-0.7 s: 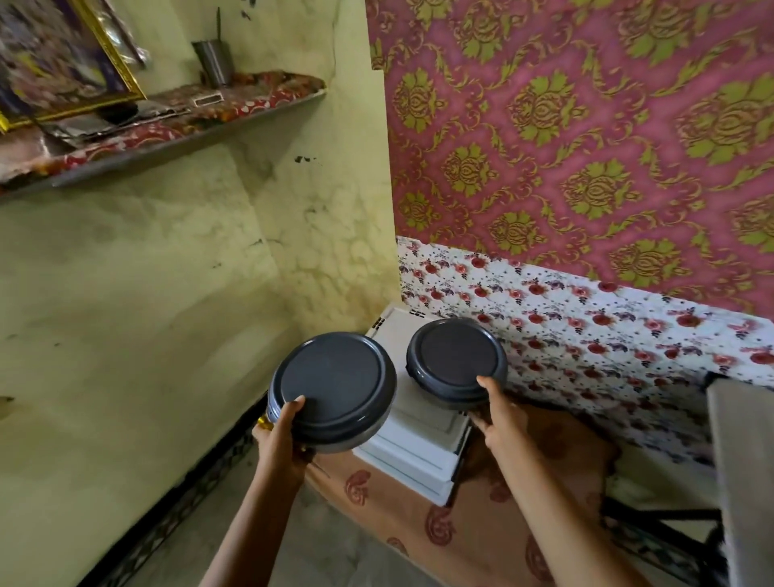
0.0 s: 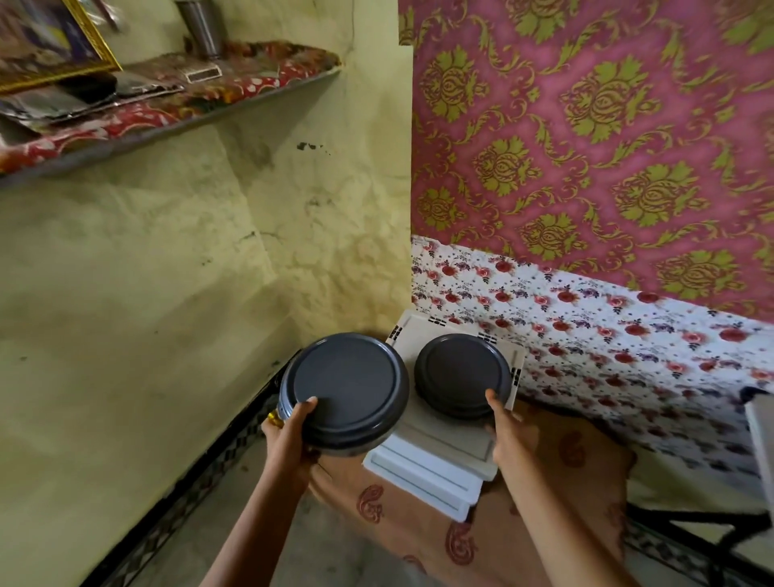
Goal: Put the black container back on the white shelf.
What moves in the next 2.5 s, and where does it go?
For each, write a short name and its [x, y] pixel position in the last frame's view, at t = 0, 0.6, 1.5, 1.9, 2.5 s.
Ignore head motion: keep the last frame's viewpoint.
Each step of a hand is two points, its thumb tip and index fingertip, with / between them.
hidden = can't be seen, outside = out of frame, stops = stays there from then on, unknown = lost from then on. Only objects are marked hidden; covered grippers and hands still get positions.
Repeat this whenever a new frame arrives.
large dark grey round lidded container: [343, 391] [332, 472] [419, 461] [419, 449] [399, 446]
small yellow trinket: [275, 419] [258, 462] hidden hidden [318, 434]
left hand: [316, 400]/[292, 407] [298, 472]/[288, 454] [387, 420]/[381, 415] [386, 420]/[386, 422] [317, 435]/[316, 426]
right hand: [484, 387]/[493, 410] [378, 503]/[377, 501] [453, 467]/[456, 459] [455, 446]/[470, 442] [401, 476]/[406, 462]

